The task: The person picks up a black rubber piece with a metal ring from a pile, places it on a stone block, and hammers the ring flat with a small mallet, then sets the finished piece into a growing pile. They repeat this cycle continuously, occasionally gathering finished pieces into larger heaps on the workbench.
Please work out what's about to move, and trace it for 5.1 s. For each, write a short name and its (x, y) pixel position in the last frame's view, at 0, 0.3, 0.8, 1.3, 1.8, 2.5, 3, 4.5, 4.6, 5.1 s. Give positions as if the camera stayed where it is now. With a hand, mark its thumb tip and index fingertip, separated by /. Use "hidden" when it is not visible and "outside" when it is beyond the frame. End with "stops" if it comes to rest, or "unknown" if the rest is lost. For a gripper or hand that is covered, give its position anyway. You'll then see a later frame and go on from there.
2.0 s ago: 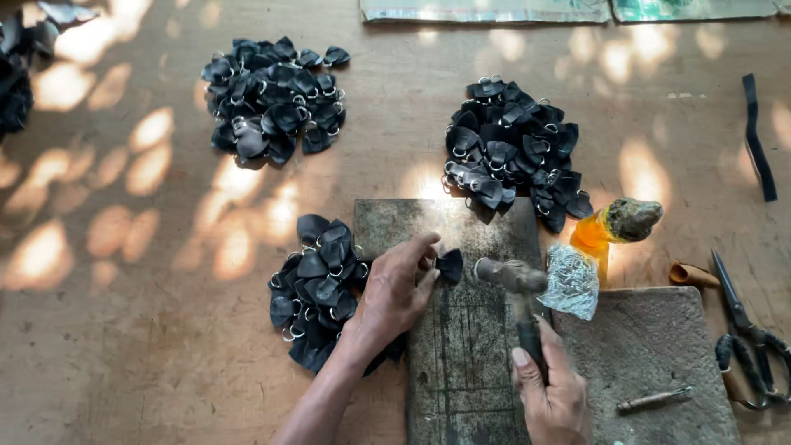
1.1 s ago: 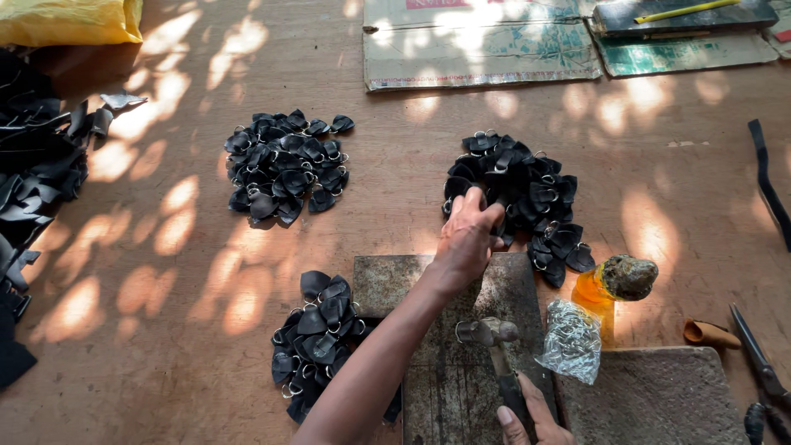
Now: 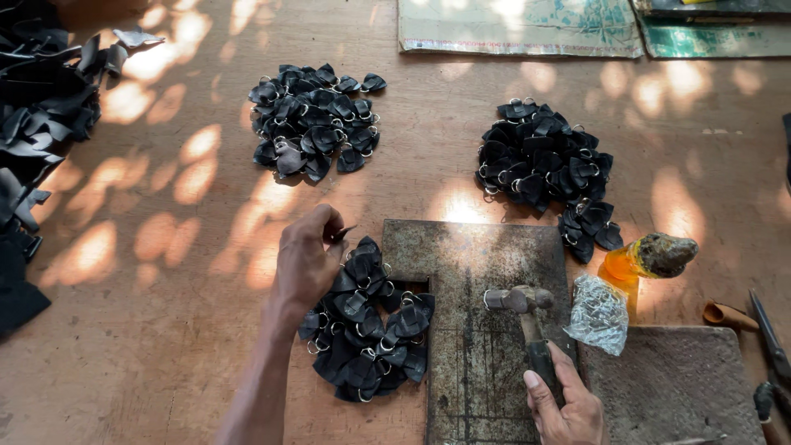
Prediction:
ball-peen hammer: (531, 331) (536, 331) (536, 334) (564, 345) (548, 339) (740, 391) (559, 339) (545, 343) (543, 345) (536, 346)
black rubber tab with metal ring: (339, 234) (438, 259) (471, 286) (482, 295) (484, 299) (484, 299) (482, 302) (496, 215) stops
left hand: (349, 242)/(342, 229) (432, 272)/(438, 264) (452, 295)/(457, 280) (467, 308)/(461, 280) (471, 310)/(463, 274) (471, 311)/(461, 267) (465, 312)/(463, 271) (456, 294)/(451, 263) (448, 277)/(440, 261) (431, 305)/(429, 293)
right hand: (526, 373)/(540, 344) (530, 373)/(543, 346) (531, 375)/(541, 343) (569, 395)/(576, 347) (560, 384)/(572, 336) (667, 427)/(680, 392) (556, 382)/(572, 337) (540, 383)/(553, 351) (539, 386)/(551, 352) (535, 388)/(545, 354)

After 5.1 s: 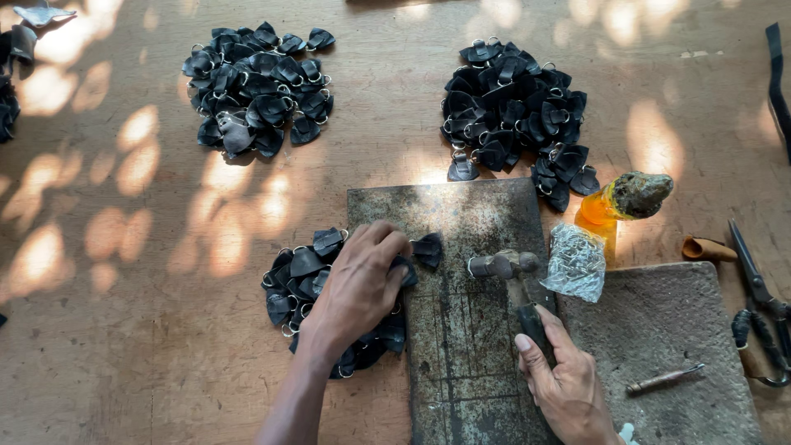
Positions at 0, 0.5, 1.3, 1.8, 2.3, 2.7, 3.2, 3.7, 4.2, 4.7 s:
ball-peen hammer: (518, 297) (520, 300) (639, 295) (605, 283) (548, 285) (518, 293) (517, 295) (519, 295) (707, 342) (663, 310)
black rubber tab with metal ring: (428, 248) (464, 253) (469, 254) (469, 255) (468, 261) (468, 162) stops
black rubber tab with metal ring: hidden hidden hidden hidden hidden (401, 275) (399, 273) (457, 245) (464, 256) (463, 260)
left hand: (406, 270)/(403, 258) (447, 259)/(453, 245) (458, 264)/(445, 227) (459, 267)/(444, 227) (454, 271)/(444, 230) (461, 176)/(454, 129) (388, 288)/(381, 276) (443, 267)/(447, 251) (450, 270)/(443, 236) (452, 269)/(442, 225)
right hand: (518, 338)/(528, 304) (524, 340)/(531, 306) (621, 361)/(637, 313) (601, 346)/(622, 295) (547, 329)/(565, 287) (520, 334)/(536, 299) (517, 335)/(531, 298) (522, 337)/(531, 297) (652, 380)/(680, 328) (631, 361)/(651, 313)

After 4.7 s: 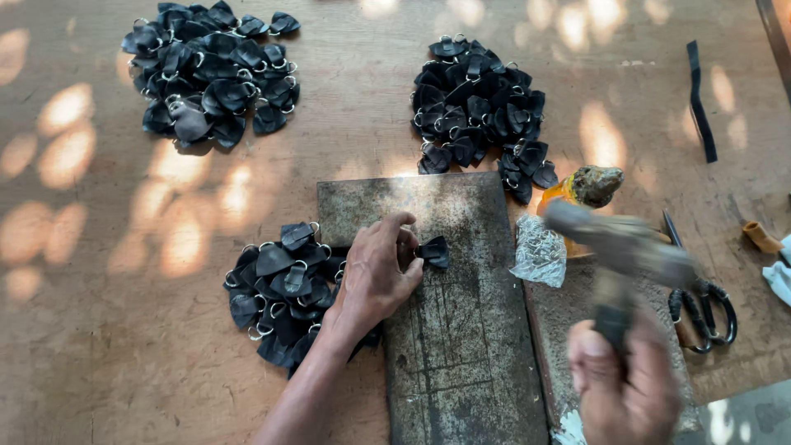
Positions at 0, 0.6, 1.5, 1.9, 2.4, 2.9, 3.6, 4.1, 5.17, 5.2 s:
ball-peen hammer: (614, 290) (643, 303) (465, 290) (462, 293) (469, 292) (479, 289) (478, 284) (483, 290) (491, 286) (489, 286)
black rubber tab with metal ring: (433, 252) (434, 249) (440, 159) (448, 158) hidden hidden hidden hidden hidden hidden
black rubber tab with metal ring: hidden hidden hidden hidden (292, 237) (295, 242) (291, 231) (416, 248) stops
left hand: (421, 262)/(410, 218) (420, 263)/(408, 215) (423, 197)/(420, 167) (445, 177)/(427, 169) (439, 191)/(430, 175) (304, 253)/(295, 215) (297, 232)/(288, 224) (409, 258)/(412, 235) (404, 262)/(402, 228) (405, 261)/(402, 228)
right hand: (588, 339)/(604, 294) (582, 338)/(589, 316) (468, 324)/(479, 301) (463, 327)/(473, 304) (471, 327)/(477, 308) (479, 330)/(483, 298) (478, 324)/(480, 294) (481, 328)/(484, 299) (490, 328)/(489, 297) (489, 327)/(489, 297)

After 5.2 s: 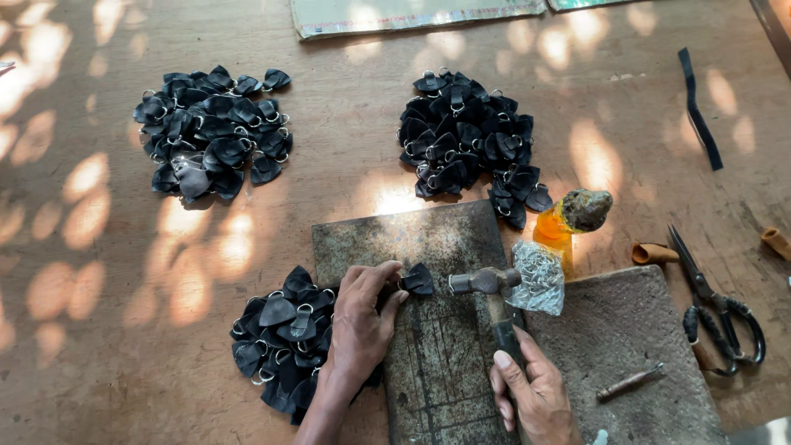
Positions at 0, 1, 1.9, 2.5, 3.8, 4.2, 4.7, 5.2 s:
ball-peen hammer: (497, 311) (498, 306) (487, 319) (488, 309) (485, 327) (484, 325) stops
black rubber tab with metal ring: (418, 279) (427, 283) (430, 289) (430, 290) (433, 202) stops
left hand: (405, 294)/(399, 262) (415, 299)/(408, 261) (420, 304)/(404, 256) (419, 299)/(402, 254) (418, 275)/(419, 254) (409, 290)/(412, 265) (378, 304)/(389, 281) (317, 304)/(318, 292)
right hand: (499, 356)/(498, 322) (501, 350)/(500, 320) (501, 355)/(495, 307) (504, 348)/(504, 303) (496, 368)/(497, 335) (494, 365)/(498, 333) (496, 363)/(497, 329) (495, 361)/(499, 326)

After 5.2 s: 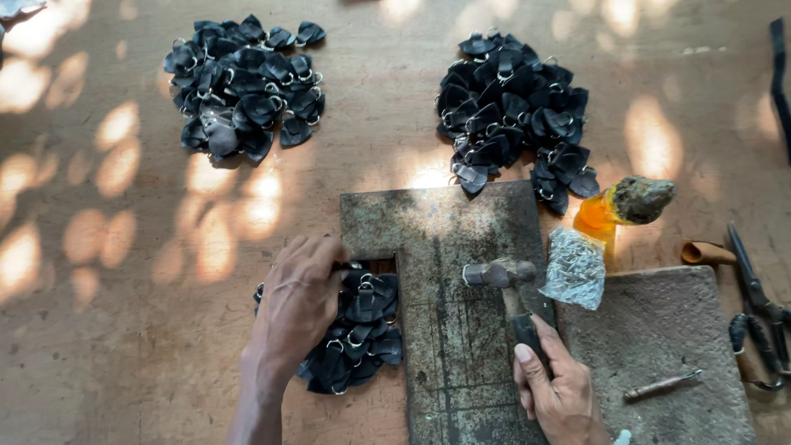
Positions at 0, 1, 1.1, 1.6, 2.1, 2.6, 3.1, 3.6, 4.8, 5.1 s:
ball-peen hammer: (513, 304) (533, 301) (532, 302) (646, 346) (746, 358) (643, 333) (532, 298) (520, 296) stops
black rubber tab with metal ring: (341, 267) (460, 270) (460, 268) (462, 261) (462, 263) (462, 263) (466, 247) (482, 168) stops
left hand: (342, 273)/(343, 261) (440, 280)/(443, 270) (442, 277)/(445, 268) (445, 272)/(440, 232) (444, 272)/(439, 234) (447, 274)/(437, 242) (443, 254)/(447, 233) (374, 273)/(376, 270) (431, 267)/(429, 251) (437, 261)/(434, 242)
right hand: (519, 347)/(525, 312) (535, 345)/(548, 307) (537, 347)/(548, 309) (603, 379)/(617, 325) (653, 387)/(669, 343) (599, 362)/(624, 309) (535, 347)/(543, 305) (523, 344)/(528, 308) stops

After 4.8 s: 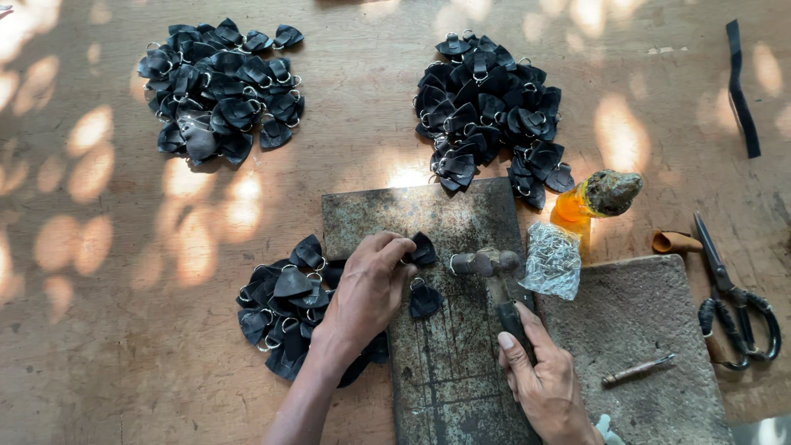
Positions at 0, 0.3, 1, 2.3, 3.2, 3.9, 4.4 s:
ball-peen hammer: (498, 293) (500, 294) (611, 312) (511, 275) (508, 288) (507, 280) (632, 333)
black rubber tab with metal ring: (420, 248) (428, 244) (448, 251) (451, 255) hidden (406, 142) (406, 142)
black rubber tab with metal ring: (424, 300) (424, 300) (424, 300) (424, 300) (424, 300) (442, 263) (446, 271)
left hand: (413, 265)/(411, 250) (419, 259)/(416, 241) (435, 266)/(418, 214) (436, 268)/(414, 212) (438, 214)/(443, 182) (427, 289)/(429, 277) (430, 282)/(422, 245)
right hand: (503, 339)/(509, 300) (505, 342)/(512, 301) (584, 354)/(606, 301) (517, 323)/(524, 274) (512, 334)/(522, 294) (510, 326)/(517, 293) (591, 376)/(616, 321)

